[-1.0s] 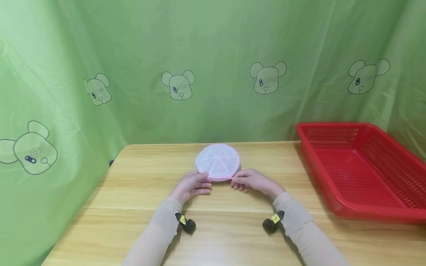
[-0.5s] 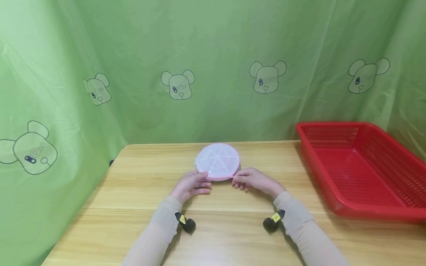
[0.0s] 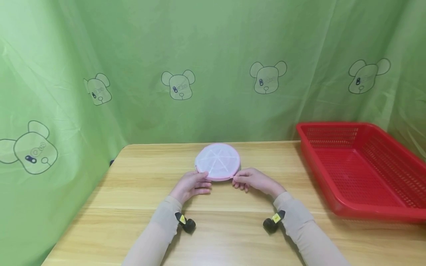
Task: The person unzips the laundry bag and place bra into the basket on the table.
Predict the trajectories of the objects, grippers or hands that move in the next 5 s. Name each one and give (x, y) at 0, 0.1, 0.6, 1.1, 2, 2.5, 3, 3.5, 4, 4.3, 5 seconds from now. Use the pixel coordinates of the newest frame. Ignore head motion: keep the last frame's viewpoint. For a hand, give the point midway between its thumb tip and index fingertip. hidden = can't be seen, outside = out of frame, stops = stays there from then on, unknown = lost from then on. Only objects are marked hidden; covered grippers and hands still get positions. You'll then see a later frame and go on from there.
right hand: (243, 181) (243, 181) (242, 181) (240, 181) (235, 184) (235, 185) (235, 184) stops

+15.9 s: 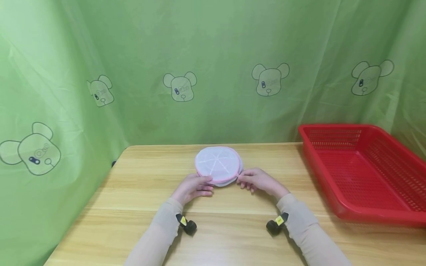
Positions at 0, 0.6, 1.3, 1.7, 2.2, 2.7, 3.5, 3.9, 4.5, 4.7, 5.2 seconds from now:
right hand: (247, 180) (244, 182) (244, 183) (243, 183) (244, 183) (247, 181) (249, 178) (248, 180) (246, 182) (244, 183) (240, 185)

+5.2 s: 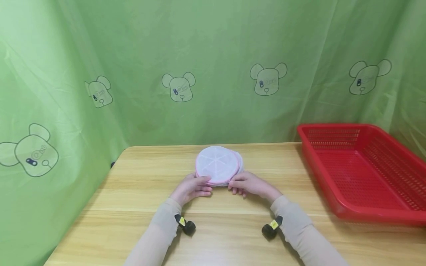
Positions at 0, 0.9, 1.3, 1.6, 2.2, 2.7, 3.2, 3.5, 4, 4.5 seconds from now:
right hand: (239, 185) (241, 185) (241, 185) (242, 185) (244, 183) (246, 182) (247, 181) (247, 180) (246, 181) (243, 183)

